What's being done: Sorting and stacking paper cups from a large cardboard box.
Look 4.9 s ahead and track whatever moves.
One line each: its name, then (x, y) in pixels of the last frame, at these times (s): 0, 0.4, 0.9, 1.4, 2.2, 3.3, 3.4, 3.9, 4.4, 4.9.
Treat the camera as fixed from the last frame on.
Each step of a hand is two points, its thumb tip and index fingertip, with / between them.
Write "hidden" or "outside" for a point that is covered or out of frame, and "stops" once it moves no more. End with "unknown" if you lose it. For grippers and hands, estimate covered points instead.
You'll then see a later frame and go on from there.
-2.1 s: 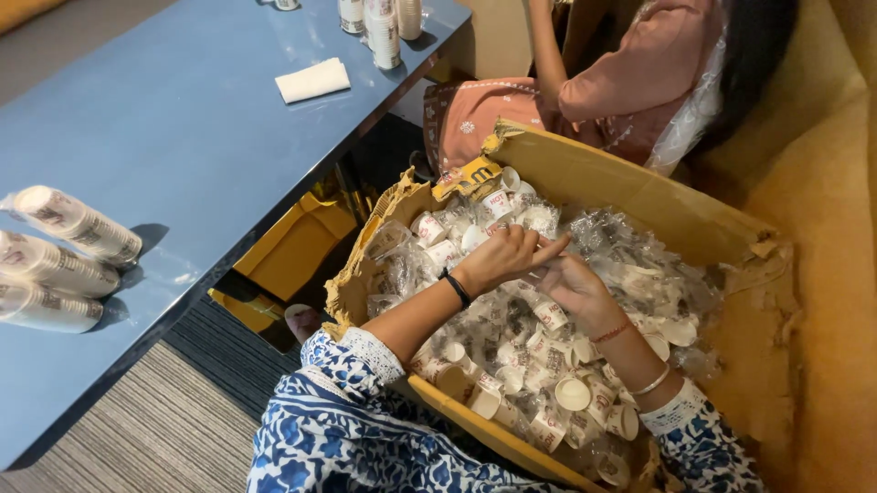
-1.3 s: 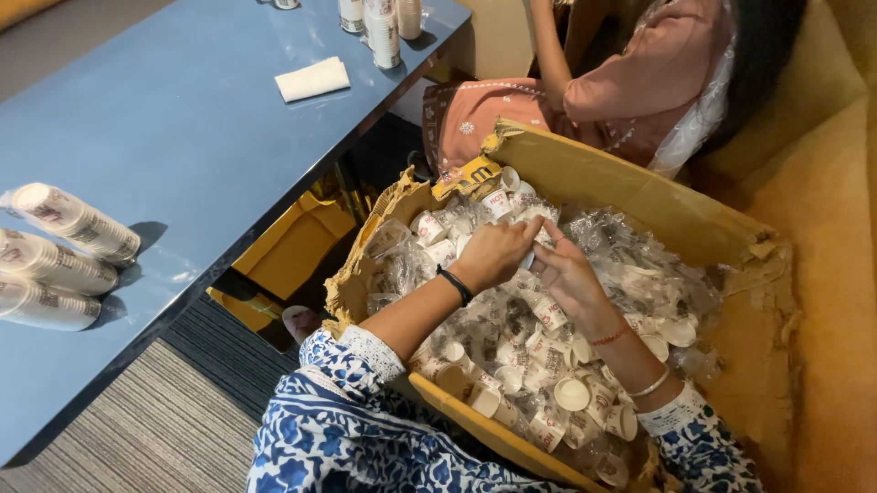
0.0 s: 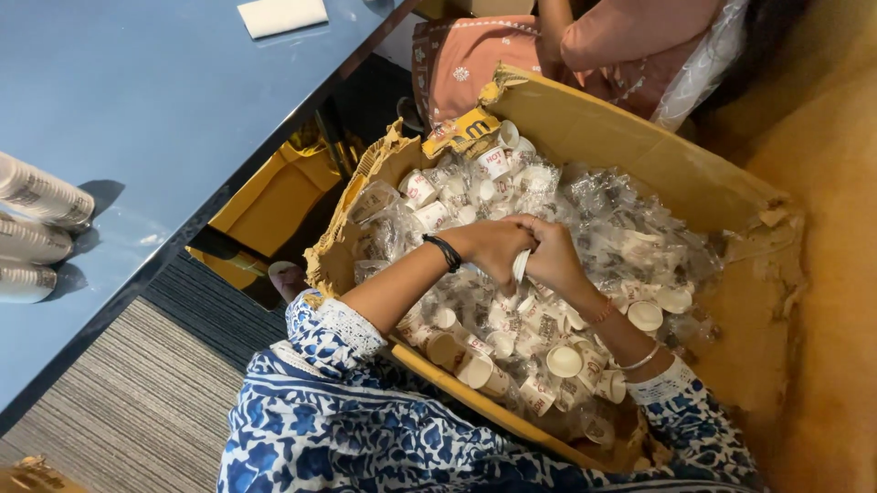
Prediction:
tall stack of white paper cups: (521, 264) (477, 236) (488, 236) (489, 230) (504, 216) (518, 223) (518, 225) (512, 211) (525, 233) (535, 234)
short stack of white paper cups: hidden (533, 281) (555, 269) (560, 264) (546, 198) hidden hidden hidden hidden hidden
short stack of white paper cups: hidden hidden hidden (505, 267) (507, 291) (507, 291) (507, 291) (509, 302) (559, 231) hidden
left hand: (504, 296)/(522, 265) (471, 266)/(482, 231) (481, 261)/(485, 228) (478, 249)/(477, 225) (520, 248)/(518, 209) (507, 242)/(517, 197) (515, 244)/(539, 188) (510, 238)/(509, 196) (518, 258)/(520, 217) (543, 217)/(519, 196)
right hand: (506, 254)/(501, 224) (535, 292)/(551, 289) (546, 271)/(561, 257) (571, 255)/(547, 227) (560, 217)/(567, 193) (518, 237)/(512, 232) (523, 232)/(516, 227) (512, 292)/(522, 292) (558, 222)/(552, 212) (559, 212)/(499, 224)

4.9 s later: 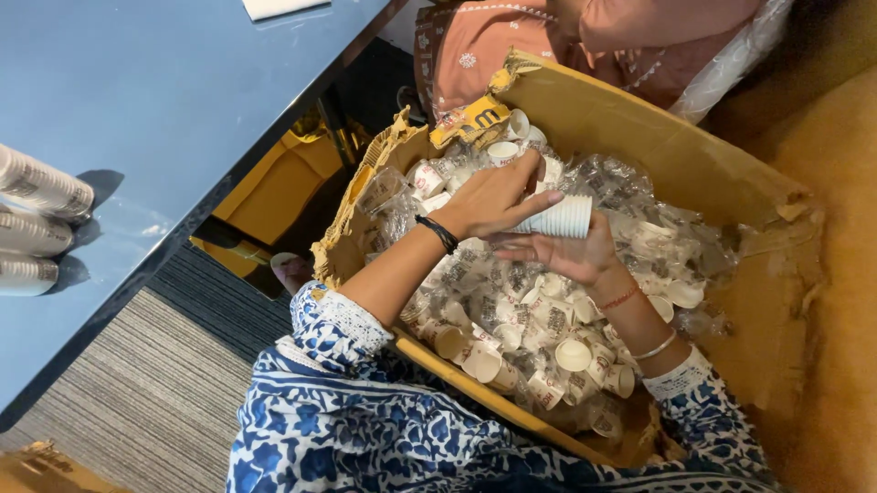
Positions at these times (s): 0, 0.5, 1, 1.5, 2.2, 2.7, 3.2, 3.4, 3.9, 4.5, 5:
tall stack of white paper cups: (548, 216) (613, 159) (604, 172) (604, 180) (591, 175) (562, 186) (560, 192) (536, 193) (490, 168) (537, 200) (532, 225)
clear plastic sleeve: hidden hidden (495, 228) (489, 137) (493, 140) (537, 182) (549, 188) (538, 190) (540, 195) (536, 206) (535, 223)
left hand: (558, 198)/(533, 176) (478, 232)/(464, 223) (485, 217)/(482, 217) (531, 163)/(517, 164) (532, 163)/(519, 164) (542, 193)/(532, 186) (554, 207)/(543, 196) (555, 210)/(551, 186) (550, 205)/(541, 191) (520, 164)/(508, 162) (528, 167)/(514, 169)
right hand: (575, 193)/(511, 205) (666, 156)/(605, 139) (671, 168)/(597, 150) (654, 175)/(596, 162) (645, 182)/(600, 163) (597, 193)/(595, 190) (593, 189)/(602, 174) (574, 207)/(576, 195) (566, 217)/(569, 218) (552, 215)/(556, 211) (555, 212)/(551, 211)

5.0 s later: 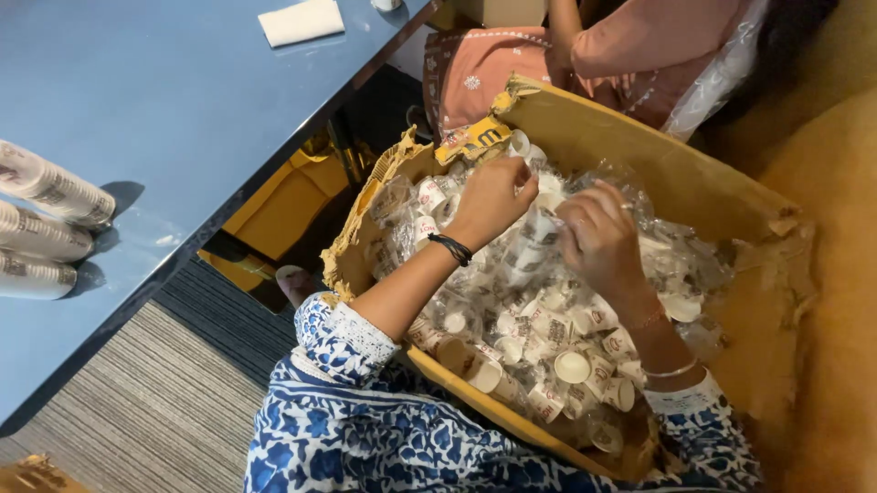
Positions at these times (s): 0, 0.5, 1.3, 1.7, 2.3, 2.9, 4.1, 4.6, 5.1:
tall stack of white paper cups: (539, 238) (554, 248) (543, 238) (531, 246) (443, 81) (44, 342) outside hidden hidden
clear plastic sleeve: (541, 236) (557, 243) (547, 237) (531, 246) (443, 81) (44, 342) outside hidden hidden
left hand: (534, 182)/(520, 184) (562, 233)/(542, 195) (543, 263)/(554, 214) (554, 216)/(548, 174) (471, 131)/(449, 89) (98, 303)/(50, 339) (537, 204)/(538, 185) (490, 224)/(489, 221) (533, 263)/(532, 221)
right hand: (561, 225)/(557, 224) (588, 207)/(590, 202) (555, 234)/(562, 226) (581, 219)/(577, 182) (559, 202)/(543, 200) (565, 211)/(558, 215) (538, 267)/(527, 254) (536, 294)/(527, 293) (555, 245)/(549, 255)

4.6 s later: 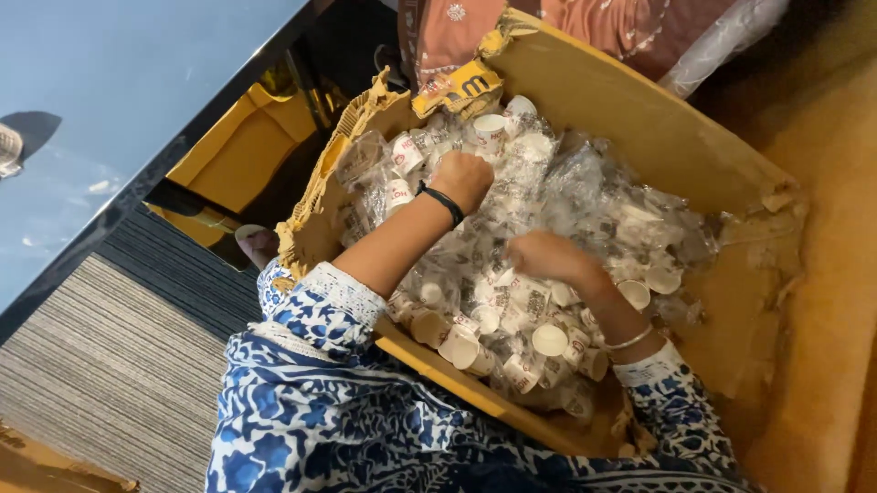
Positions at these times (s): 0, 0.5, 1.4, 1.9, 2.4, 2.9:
white paper cup with red print: hidden (527, 198) (534, 187) (494, 151) (497, 178) (500, 207)
white paper cup with red print: hidden hidden hidden hidden (535, 266) (512, 214)
left hand: (476, 186)/(475, 184) (517, 228)/(519, 184) (529, 221)/(538, 145) (489, 180)/(491, 154) (451, 232)/(452, 207) (501, 254)/(499, 204)
right hand: (518, 259)/(509, 258) (541, 208)/(535, 219) (545, 203)/(539, 203) (538, 291)/(545, 298) (546, 272)/(543, 263) (525, 223)/(530, 212)

